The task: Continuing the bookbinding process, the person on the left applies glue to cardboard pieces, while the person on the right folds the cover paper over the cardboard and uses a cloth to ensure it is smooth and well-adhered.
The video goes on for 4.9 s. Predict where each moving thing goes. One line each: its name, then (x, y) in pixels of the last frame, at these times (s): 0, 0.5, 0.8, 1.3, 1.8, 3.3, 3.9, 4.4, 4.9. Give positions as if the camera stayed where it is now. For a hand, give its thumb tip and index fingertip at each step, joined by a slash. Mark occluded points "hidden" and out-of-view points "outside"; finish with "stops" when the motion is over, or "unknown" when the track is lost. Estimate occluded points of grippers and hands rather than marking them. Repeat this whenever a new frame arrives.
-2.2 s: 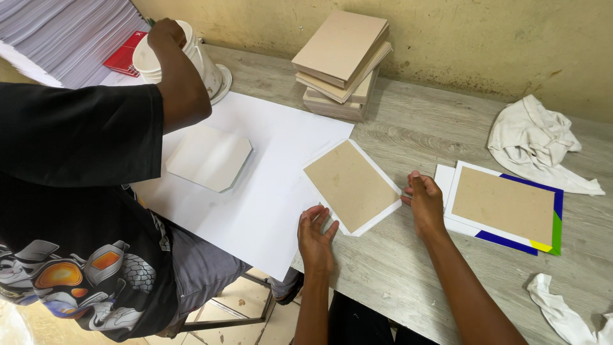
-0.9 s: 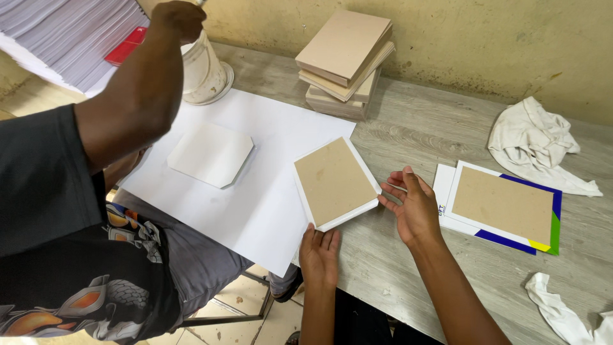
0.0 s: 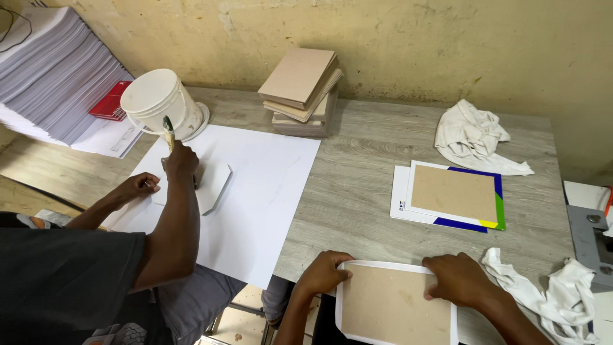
cardboard panel with cover paper: (397, 304) (405, 293) (408, 293) (408, 289) (404, 287) (408, 285) (405, 286) (406, 288) (410, 288)
stringy white cloth strip: (548, 299) (548, 299) (548, 299) (560, 311) (520, 281) (497, 277) (485, 262) (475, 254) (553, 273)
left hand: (350, 273)/(359, 266) (372, 255)/(377, 242) (403, 270)/(388, 232) (421, 277)/(430, 254) (418, 277)/(420, 261) (423, 270)/(402, 244) (410, 272)/(391, 255) (408, 270)/(390, 264) (362, 281)/(345, 266)
right hand: (428, 297)/(434, 282) (438, 283)/(446, 266) (438, 282)/(443, 260) (496, 271)/(494, 258) (455, 267)/(448, 272) (419, 259)/(417, 264) (395, 244)/(393, 251) (409, 250)/(405, 255) (498, 272)/(506, 270)

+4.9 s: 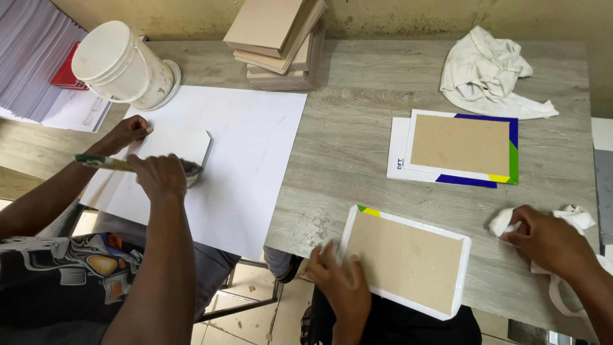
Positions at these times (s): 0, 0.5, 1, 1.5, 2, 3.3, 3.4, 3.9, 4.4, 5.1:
cardboard panel with cover paper: (404, 261) (394, 260) (394, 284) (407, 278) (409, 264) (406, 260) stops
stringy white cloth strip: (565, 235) (550, 244) (550, 244) (550, 244) (550, 244) (528, 224) (526, 223) (526, 226) (514, 229) (516, 221)
left hand: (353, 257)/(334, 241) (365, 277)/(354, 271) (399, 249)/(407, 245) (376, 249)/(379, 235) (376, 223)/(377, 209) (420, 250)/(420, 236) (420, 251)/(421, 234) (426, 248)/(406, 216) (427, 254)/(402, 225) (427, 255)/(388, 218)
right hand: (503, 236)/(512, 232) (411, 255)/(417, 235) (411, 253)/(405, 219) (448, 257)/(444, 244) (452, 244)/(450, 227) (422, 228)/(414, 221) (423, 229)/(423, 234) (420, 229)/(419, 230) (416, 247)/(418, 235) (435, 231)/(424, 236)

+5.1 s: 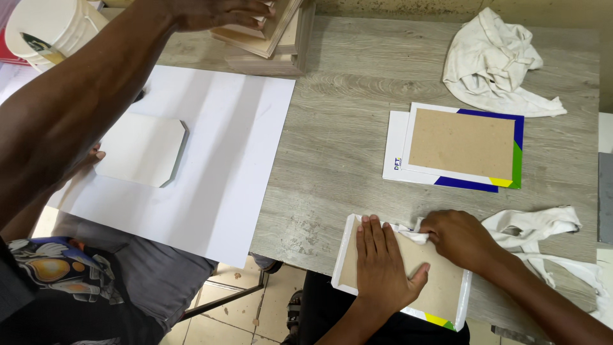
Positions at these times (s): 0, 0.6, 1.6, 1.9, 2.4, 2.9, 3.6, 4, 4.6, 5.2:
cardboard panel with cover paper: (402, 271) (402, 274) (400, 269) (414, 286) outside outside outside outside outside (415, 311)
stringy white cloth strip: (527, 235) (465, 225) (585, 251) (565, 256) stops
left hand: (427, 264)/(386, 223) (416, 259)/(392, 245) (407, 309)/(404, 326) (391, 302)/(394, 317) (402, 300)/(403, 305) (412, 309)/(411, 311) (417, 307)/(408, 318) (411, 298)/(407, 321) (416, 300)/(410, 325) (364, 304)/(377, 287)
right hand: (434, 236)/(422, 240) (362, 217)/(353, 215) (519, 229)/(519, 195) (406, 233)/(402, 210) (398, 297)/(410, 309) (416, 303)/(416, 311) (419, 313)/(416, 316) (415, 312)/(420, 314) (409, 308)/(445, 325) (484, 254)/(452, 252)

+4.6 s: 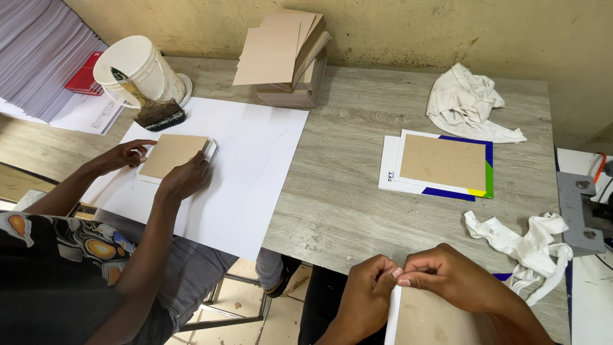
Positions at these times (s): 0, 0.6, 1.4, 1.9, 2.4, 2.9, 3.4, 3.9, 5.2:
cardboard panel with cover paper: (445, 318) (399, 276) (388, 293) (368, 314) (375, 299) (376, 279) (390, 264) (394, 256) (352, 260)
stringy white cloth strip: (527, 247) (527, 247) (527, 247) (527, 247) (527, 247) (527, 247) (527, 247) (527, 247) (462, 212)
left hand: (400, 267)/(396, 286) (358, 263)/(370, 256) (391, 270)/(389, 278) (394, 273)/(394, 277) (362, 240)/(343, 259) (340, 219)/(334, 243) (367, 205)/(377, 207) (392, 221)/(369, 194) (367, 254)/(383, 237)
right hand: (396, 278)/(425, 290) (452, 229)/(431, 233) (385, 273)/(383, 266) (397, 270)/(394, 269) (413, 253)/(402, 228) (432, 250)/(425, 272) (430, 215)/(423, 211) (404, 232)/(416, 210) (370, 209)/(373, 212)

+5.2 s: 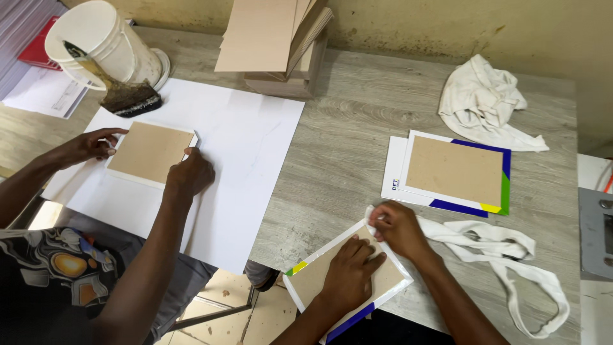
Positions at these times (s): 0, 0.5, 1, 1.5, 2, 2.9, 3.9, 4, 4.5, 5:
cardboard panel with cover paper: (349, 280) (347, 278) (344, 280) (348, 280) (349, 279) outside outside outside outside (389, 342)
stringy white cloth strip: (484, 247) (473, 243) (460, 238) (468, 243) (490, 265) stops
left hand: (364, 274)/(384, 256) (354, 270)/(373, 258) (355, 273)/(372, 259) (355, 268)/(374, 260) (288, 283)/(271, 274) (333, 307)/(330, 318) (370, 316)/(367, 328) (377, 320)/(369, 338) (381, 344)/(389, 305) (344, 329)/(358, 314)
right hand: (369, 221)/(373, 224) (388, 258)/(387, 263) (387, 255)/(387, 258) (399, 267)/(399, 271) (476, 279)/(474, 273) (337, 314)/(342, 320) (372, 326)/(383, 338) (370, 330)/(394, 344) outside (438, 294)/(424, 292)

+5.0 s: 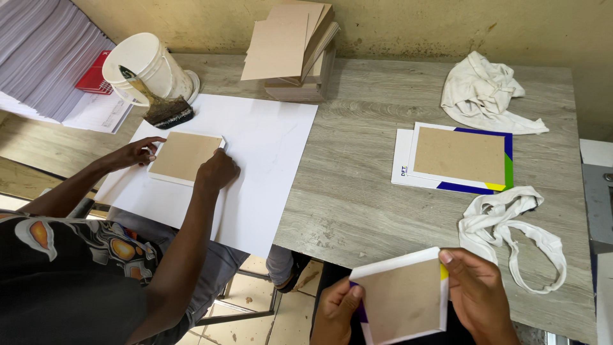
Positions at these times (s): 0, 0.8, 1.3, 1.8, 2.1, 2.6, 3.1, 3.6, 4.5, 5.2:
cardboard panel with cover paper: (402, 299) (384, 321) (379, 329) (378, 331) (375, 332) (366, 326) (362, 325) (362, 320) (365, 312) (382, 295)
left hand: (361, 287)/(374, 278) (382, 292)/(386, 293) (389, 291)/(387, 304) (387, 292)/(373, 309) (382, 291)/(378, 305) (362, 284)/(363, 300) (354, 276)/(359, 289) (341, 267)/(346, 283) (335, 266)/(337, 279) (350, 241)/(359, 247)
right hand: (445, 255)/(433, 256) (394, 287)/(396, 293) (400, 292)/(400, 296) (392, 289)/(395, 296) (388, 289)/(393, 292) (379, 293)/(368, 285) (397, 284)/(386, 265) (419, 342)/(407, 328) (416, 317)/(402, 320) (427, 257)/(419, 250)

